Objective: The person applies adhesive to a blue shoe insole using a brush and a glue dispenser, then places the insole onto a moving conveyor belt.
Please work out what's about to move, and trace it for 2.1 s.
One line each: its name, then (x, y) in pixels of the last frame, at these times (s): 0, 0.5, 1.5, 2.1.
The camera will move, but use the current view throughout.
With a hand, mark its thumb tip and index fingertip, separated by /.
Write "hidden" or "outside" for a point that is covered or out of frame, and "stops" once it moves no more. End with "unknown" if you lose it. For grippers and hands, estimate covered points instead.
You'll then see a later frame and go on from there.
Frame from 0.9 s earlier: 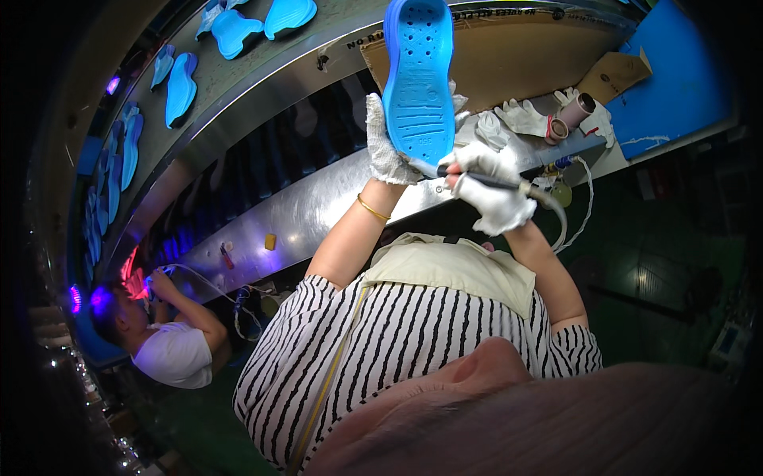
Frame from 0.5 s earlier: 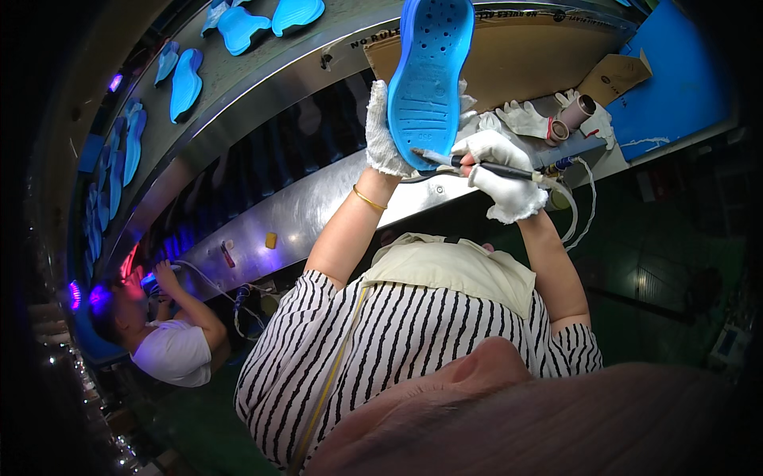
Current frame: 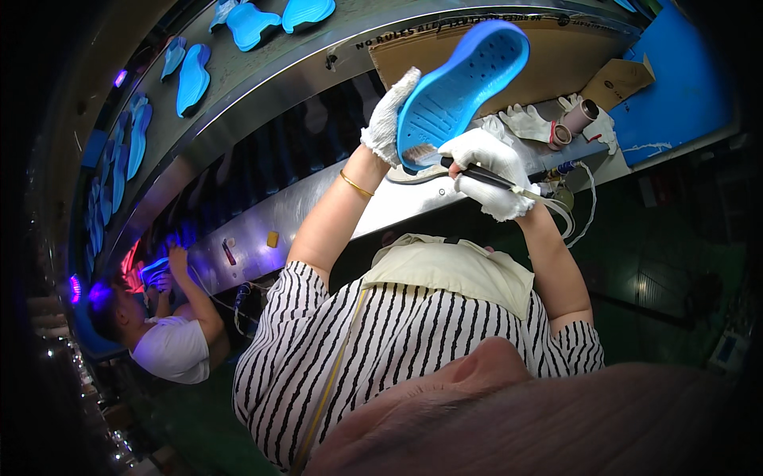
blue shoe insole: (455, 93) (468, 129) (448, 113) (449, 113)
glue brush with hose: (475, 171) (485, 156) (476, 159) (509, 122)
left hand: (411, 73)/(450, 89) (451, 96)/(464, 114) (406, 98)/(454, 103) (410, 96)/(457, 105)
right hand: (463, 179)/(461, 168) (476, 171)/(475, 161) (462, 166)/(464, 154) (503, 125)/(504, 119)

